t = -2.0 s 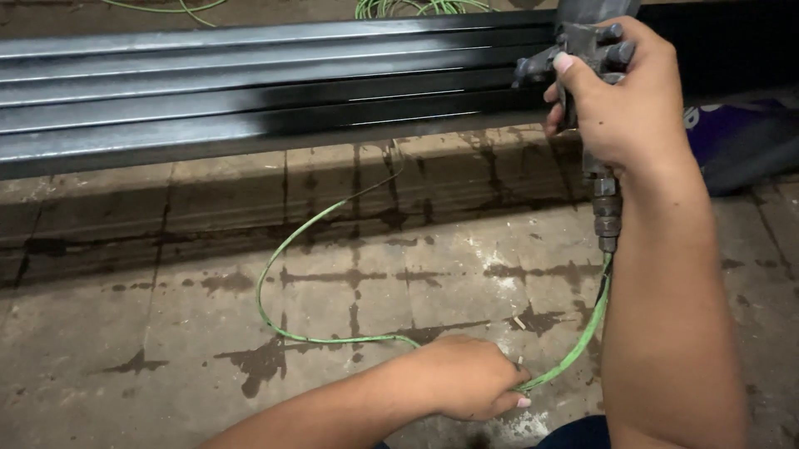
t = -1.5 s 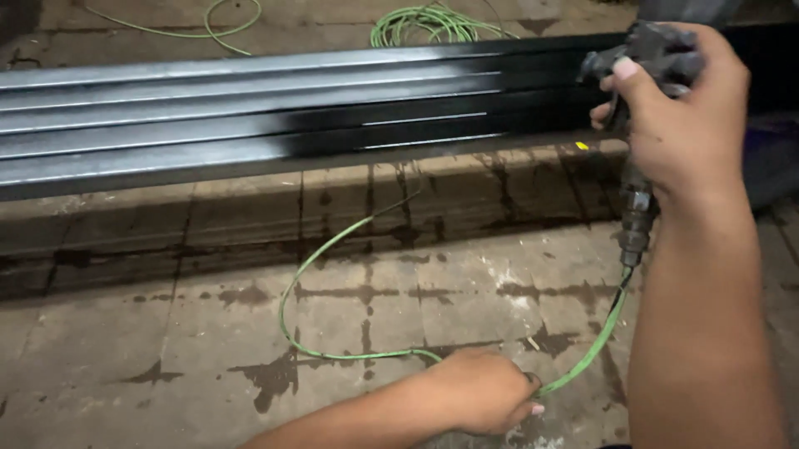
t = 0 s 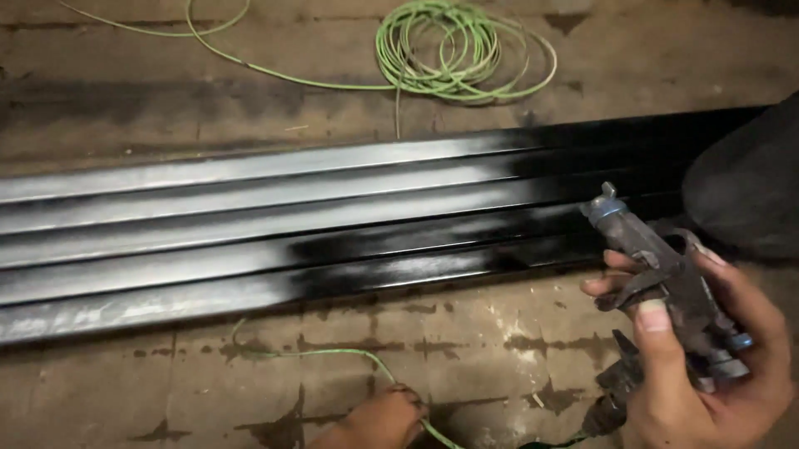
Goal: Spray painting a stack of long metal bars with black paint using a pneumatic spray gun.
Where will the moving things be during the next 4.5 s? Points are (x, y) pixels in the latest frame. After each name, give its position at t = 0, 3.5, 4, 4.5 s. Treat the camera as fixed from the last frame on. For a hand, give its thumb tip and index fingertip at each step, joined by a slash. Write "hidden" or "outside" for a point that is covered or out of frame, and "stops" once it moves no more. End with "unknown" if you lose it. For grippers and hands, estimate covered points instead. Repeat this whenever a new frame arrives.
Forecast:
metal spray gun with paint cup: (674, 274) (360, 269) (460, 247) (558, 237)
green air hose: (437, 434) hidden hidden outside
right hand: (650, 295)/(701, 260) (342, 278)/(331, 236) (442, 255)/(436, 211) (538, 238)/(540, 196)

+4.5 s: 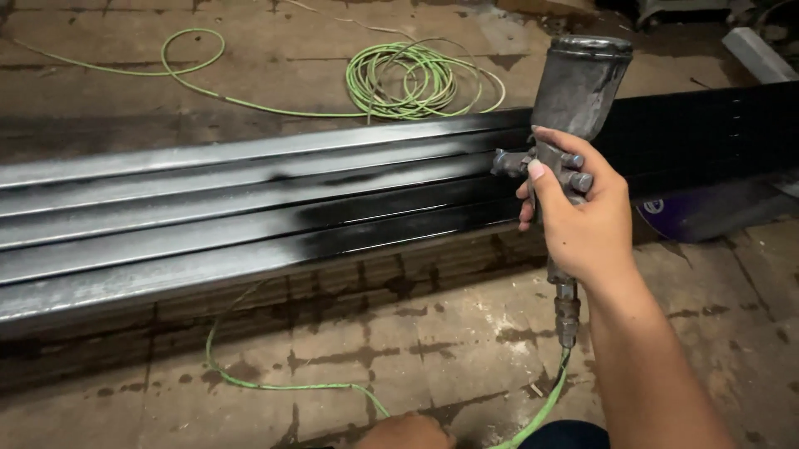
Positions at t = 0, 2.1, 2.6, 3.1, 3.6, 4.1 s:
metal spray gun with paint cup: (552, 162) (402, 180) (410, 182) (488, 166) (551, 152) (604, 149)
right hand: (536, 163)/(532, 132) (381, 188)/(369, 148) (392, 192)/(379, 159) (469, 172)/(460, 140) (533, 158)/(525, 125) (588, 148)/(585, 117)

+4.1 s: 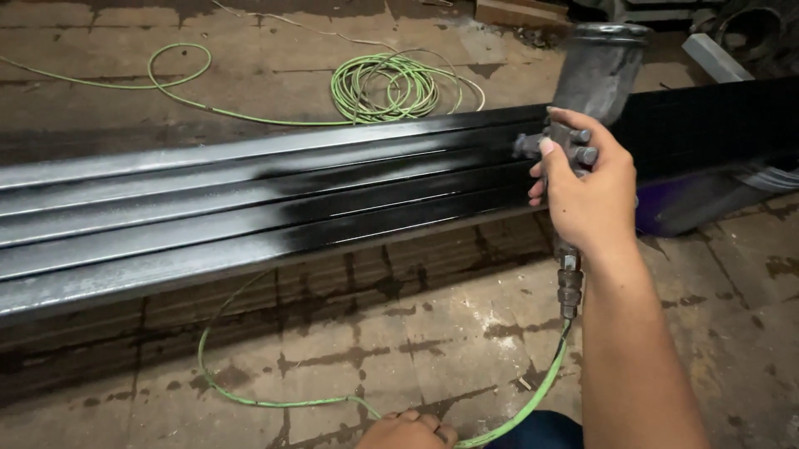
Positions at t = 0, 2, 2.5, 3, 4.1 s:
metal spray gun with paint cup: (566, 142) (402, 171) (450, 165) (506, 152) (563, 142)
green air hose: (529, 407) hidden (531, 423) (542, 420) (530, 412)
right hand: (551, 141)/(547, 113) (387, 180)/(372, 145) (434, 171)/(423, 140) (490, 158)/(482, 127) (546, 140)/(543, 113)

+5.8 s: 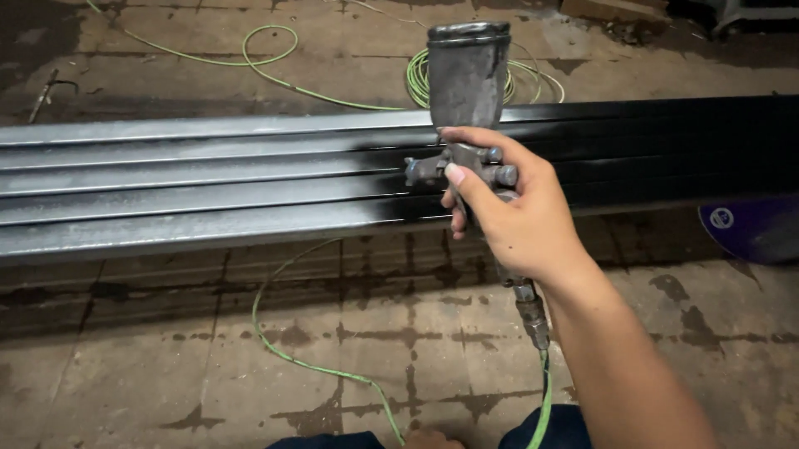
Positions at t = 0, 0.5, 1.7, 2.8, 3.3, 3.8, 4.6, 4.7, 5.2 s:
metal spray gun with paint cup: (466, 160) (546, 143) (660, 101) (506, 102) (443, 110) (468, 109) (556, 104) (571, 103) (635, 95)
green air hose: hidden (576, 418) (595, 387) hidden hidden (535, 391) (571, 390) (577, 385) (570, 363)
right hand: (451, 168)/(439, 136) (529, 151)/(524, 120) (648, 104)/(642, 78) (489, 106)/(478, 80) (430, 118)/(415, 88) (454, 113)/(444, 86) (542, 108)/(536, 82) (557, 106)/(551, 83) (621, 96)/(622, 66)

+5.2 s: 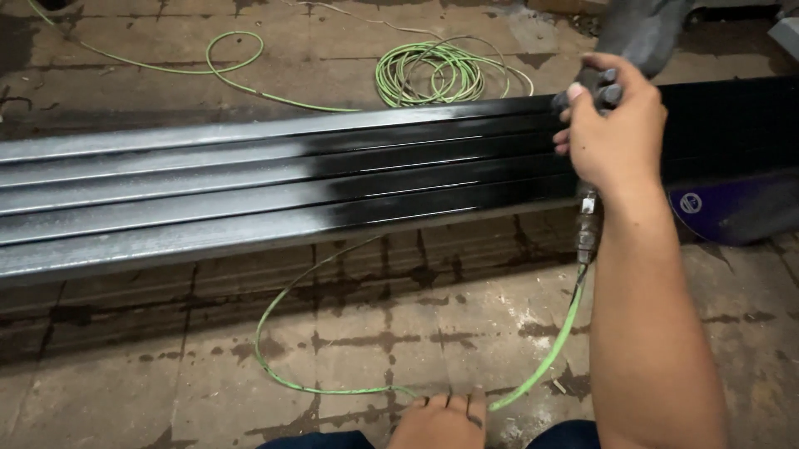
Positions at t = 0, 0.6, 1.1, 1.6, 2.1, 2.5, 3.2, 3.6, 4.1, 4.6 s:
metal spray gun with paint cup: (592, 87) (549, 90) (472, 95) (398, 116) (456, 108) (514, 76) (524, 64) (509, 70) (547, 73) (574, 91)
green air hose: (547, 362) (563, 379) (532, 378) (504, 376) (528, 369) (523, 367) (495, 404) (490, 404) (522, 352) (580, 356)
left hand: (487, 443)/(483, 394) outside/(490, 411) outside/(485, 419) outside/(487, 414) outside/(496, 414) (530, 397)/(518, 352) (512, 214)/(522, 220) (505, 218)/(513, 216) (529, 302)/(547, 357) (573, 385)/(550, 404)
right hand: (578, 89)/(578, 59) (535, 92)/(526, 67) (452, 101)/(445, 65) (380, 125)/(365, 92) (440, 115)/(431, 86) (500, 78)/(494, 39) (509, 60)/(512, 27) (491, 67)/(491, 30) (536, 71)/(531, 45) (560, 87)/(554, 64)

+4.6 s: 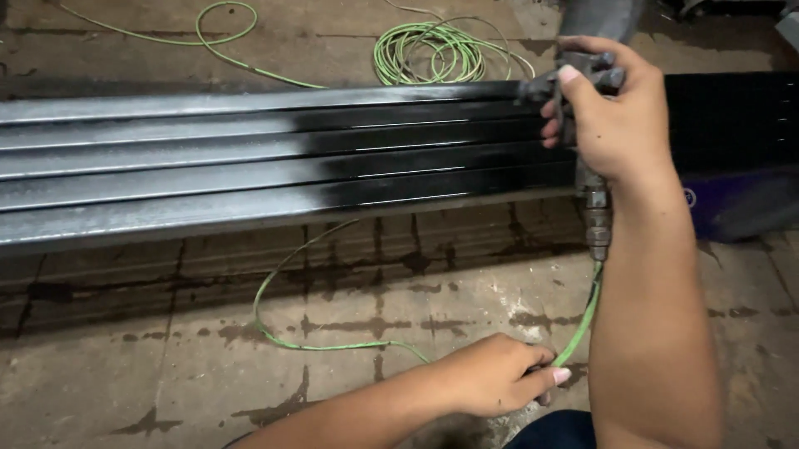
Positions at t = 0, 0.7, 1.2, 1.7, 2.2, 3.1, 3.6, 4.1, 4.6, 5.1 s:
metal spray gun with paint cup: (581, 72) (577, 25) (630, 12) (619, 18) (592, 30) (555, 66) (517, 65) (530, 65) (598, 53) (504, 69)
green air hose: (572, 344) (497, 356) (522, 360) (521, 359) (532, 345) (564, 338) (555, 338) (558, 337) (555, 329) (543, 341)
left hand: (565, 374)/(540, 392) (543, 193)/(545, 181) (580, 202)/(580, 202) (574, 193)/(580, 198) (551, 233)/(561, 240) (568, 358)/(535, 369) (563, 361)/(524, 374) (565, 361)/(523, 375) (558, 349)/(527, 370) (554, 367)/(507, 374)
right hand: (566, 67)/(561, 43) (577, 12)/outside outside outside (577, 24)/outside (539, 60)/(526, 36) (496, 59)/(482, 33) (515, 59)/(499, 34) (583, 47)/(579, 20) (485, 67)/(471, 39)

